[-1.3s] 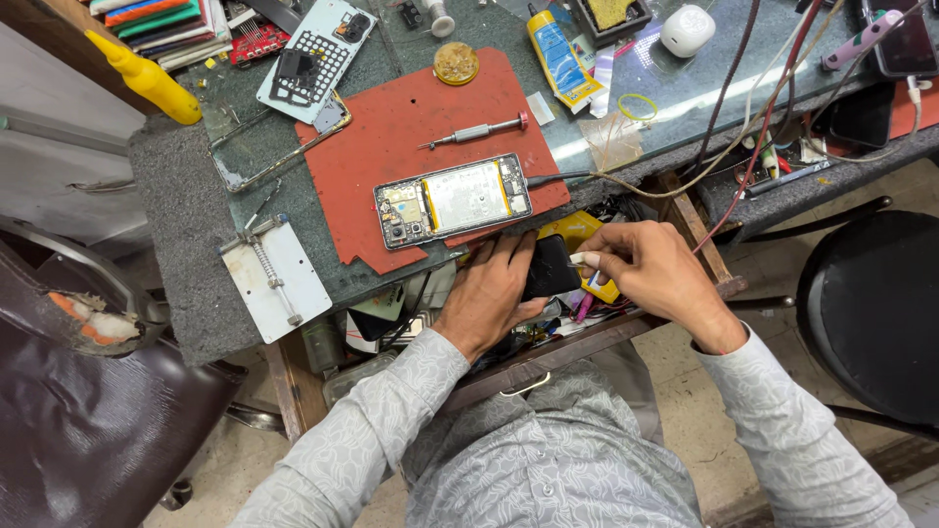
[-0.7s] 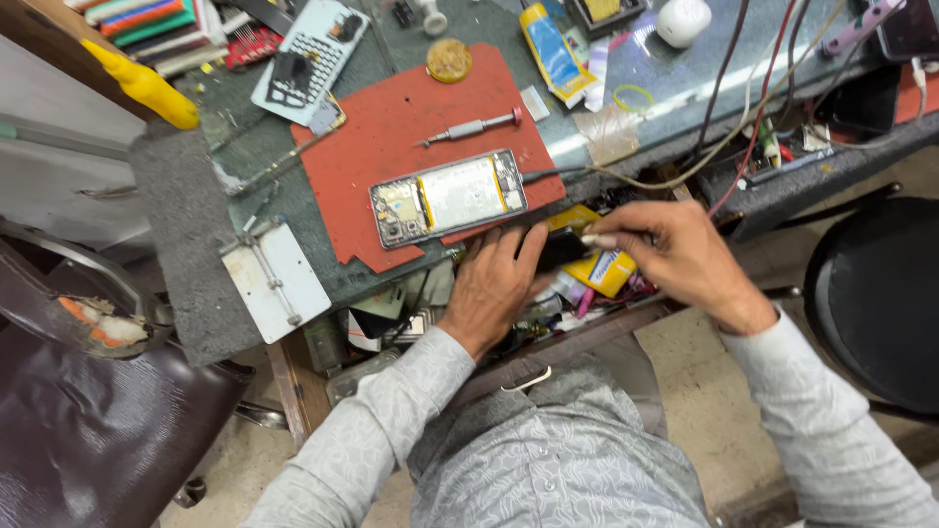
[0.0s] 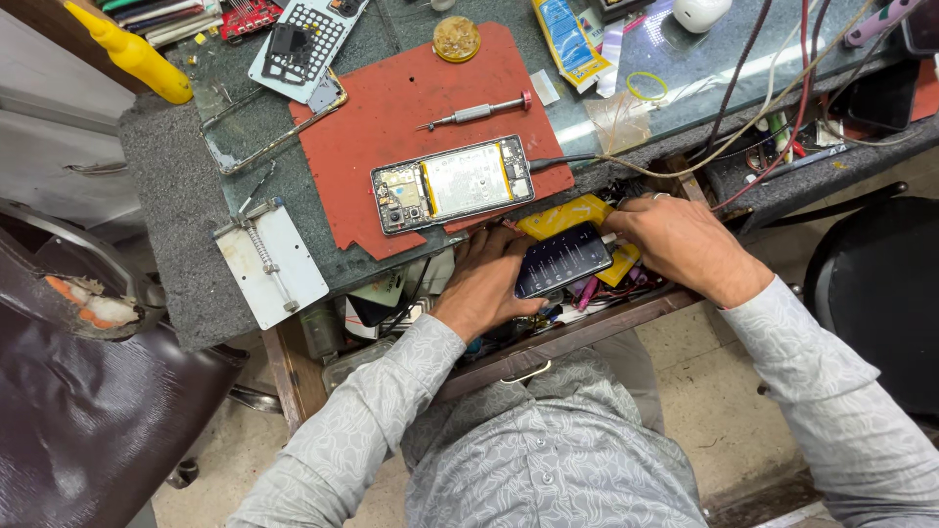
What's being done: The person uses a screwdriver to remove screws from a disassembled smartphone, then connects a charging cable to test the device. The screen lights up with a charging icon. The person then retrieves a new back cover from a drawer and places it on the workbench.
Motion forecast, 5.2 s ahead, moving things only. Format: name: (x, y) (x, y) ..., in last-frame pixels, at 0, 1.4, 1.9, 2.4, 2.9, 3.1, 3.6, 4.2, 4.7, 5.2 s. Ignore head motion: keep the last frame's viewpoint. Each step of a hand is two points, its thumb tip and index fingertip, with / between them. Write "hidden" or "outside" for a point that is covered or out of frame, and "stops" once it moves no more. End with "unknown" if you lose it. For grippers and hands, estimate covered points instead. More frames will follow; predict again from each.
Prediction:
opened smartphone with exposed battery: (452, 185) (452, 185) (452, 185) (452, 185) (454, 195) (457, 197) (468, 205) (471, 205) (461, 199) (460, 198)
black smartphone: (563, 261) (553, 269) (556, 272) (549, 263) (465, 238) stops
white charging cable: (609, 238) (610, 250) (611, 260) hidden hidden hidden hidden hidden hidden hidden
left hand: (539, 310)/(531, 238) (533, 317)/(534, 223) (534, 320)/(538, 228) (545, 326)/(548, 274) (408, 276)/(391, 259) (421, 284)/(407, 261) (441, 300)/(429, 267) (437, 298)/(423, 267) (447, 305)/(429, 296) unknown
right hand: (640, 240)/(608, 226) (640, 255)/(616, 244) (632, 264)/(614, 249) (607, 261)/(603, 243) (538, 221)/(526, 197) (519, 236)/(504, 214) (524, 245)/(509, 223) (524, 244)/(507, 224) (594, 176)/(584, 160) (508, 248)/(497, 197)

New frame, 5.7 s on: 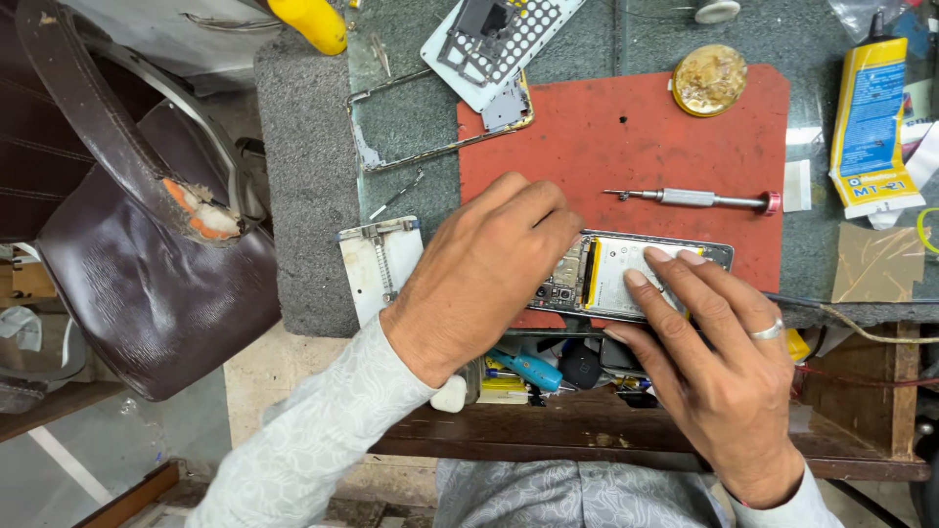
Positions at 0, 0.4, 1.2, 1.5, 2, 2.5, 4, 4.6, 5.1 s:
left hand: (550, 252)/(564, 231) (570, 238)/(566, 216) (573, 230)/(571, 201) (562, 225)/(564, 209) (559, 240)/(548, 212) (533, 223)/(523, 204) (549, 219)/(540, 206) (532, 233)/(556, 217) (520, 229)/(542, 218)

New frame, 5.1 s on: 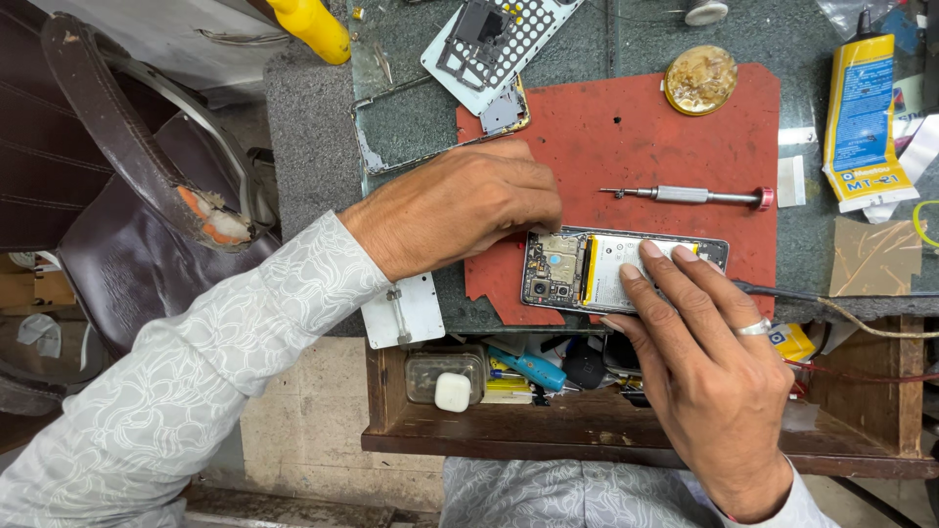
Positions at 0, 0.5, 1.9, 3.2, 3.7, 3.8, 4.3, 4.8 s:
opened smartphone with exposed battery: (625, 273) (626, 274) (666, 136) outside outside outside outside outside
braided charging cable with black plug: (822, 299) (822, 299) outside (705, 203) (695, 214) (696, 219) (705, 238) (701, 237)
left hand: (522, 230)/(543, 219) (520, 232)/(556, 215) (458, 125)/(538, 73) outside outside outside outside outside
right hand: (623, 319)/(630, 268) (625, 322)/(630, 268) (716, 185)/(711, 156) (857, 79)/(862, 53) (798, 98)/(842, 45) (770, 102)/(809, 48) (770, 108)/(791, 66) (767, 109)/(793, 61)

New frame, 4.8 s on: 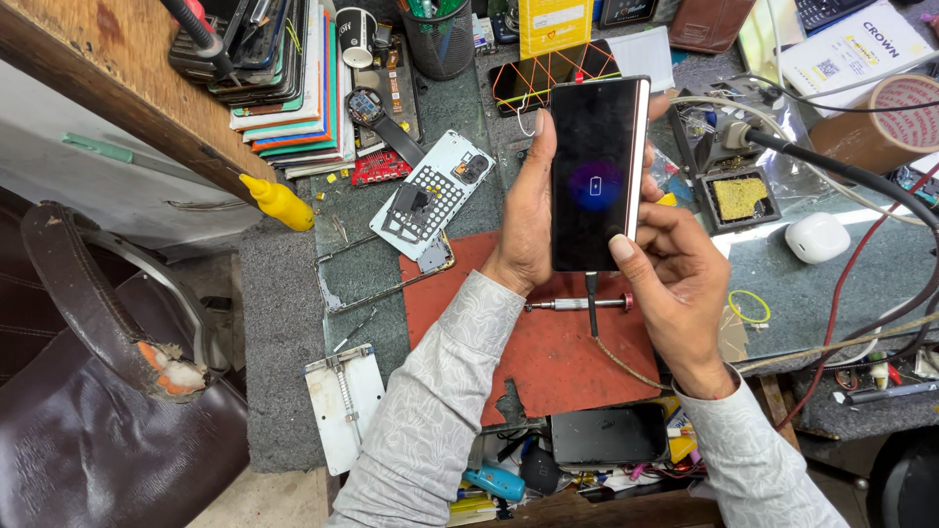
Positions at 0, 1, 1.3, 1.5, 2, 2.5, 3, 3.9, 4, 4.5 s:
opened smartphone with exposed battery: (597, 175) (613, 182) (593, 210) (578, 222) (580, 220) (609, 203) (615, 194) stops
braided charging cable with black plug: (596, 339) (593, 342) (779, 380) (785, 375) (785, 377) (779, 381) (778, 383) stops
left hand: (532, 116)/(637, 117) (556, 129)/(642, 140) (579, 220)/(630, 154) (551, 254)/(612, 174) (555, 236)/(596, 142) (609, 166)/(613, 123) (626, 161)/(621, 145) (632, 155)/(632, 153) stops
right hand: (619, 243)/(627, 212) (618, 248)/(625, 217) (644, 271)/(647, 239) (627, 286)/(622, 263) (627, 282)/(624, 254) (630, 249)/(646, 197) (638, 238)/(653, 186) (647, 229)/(659, 184) stops

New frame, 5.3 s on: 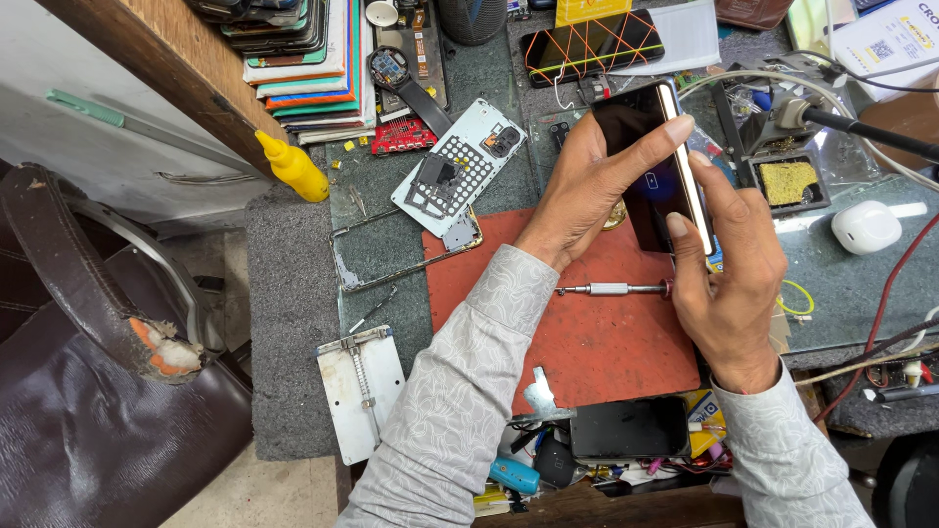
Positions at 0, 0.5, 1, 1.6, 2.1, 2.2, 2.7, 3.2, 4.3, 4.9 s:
opened smartphone with exposed battery: (653, 170) (652, 170) (652, 170) (652, 169) (652, 170) (652, 170) (652, 169) (652, 169) (727, 152) (704, 218)
braided charging cable with black plug: (814, 378) (813, 379) (814, 379) (815, 379) (814, 379) (814, 379) (815, 378) (814, 379) (895, 379) (918, 371)
left hand: (676, 135)/(674, 126) (674, 135)/(674, 125) (675, 134)/(673, 129) (675, 135)/(672, 137) (674, 135)/(673, 132) (675, 135)/(672, 137) (676, 136)/(671, 140) (674, 135)/(672, 134) (645, 95)/(663, 72) (600, 206)/(616, 119)
right hand: (677, 214)/(701, 168) (676, 215)/(700, 168) (678, 215)/(699, 167) (678, 215)/(699, 168) (679, 212)/(698, 167) (680, 212)/(698, 167) (678, 213)/(698, 169) (677, 213)/(698, 167) (763, 205)/(780, 181) (751, 255)/(767, 229)

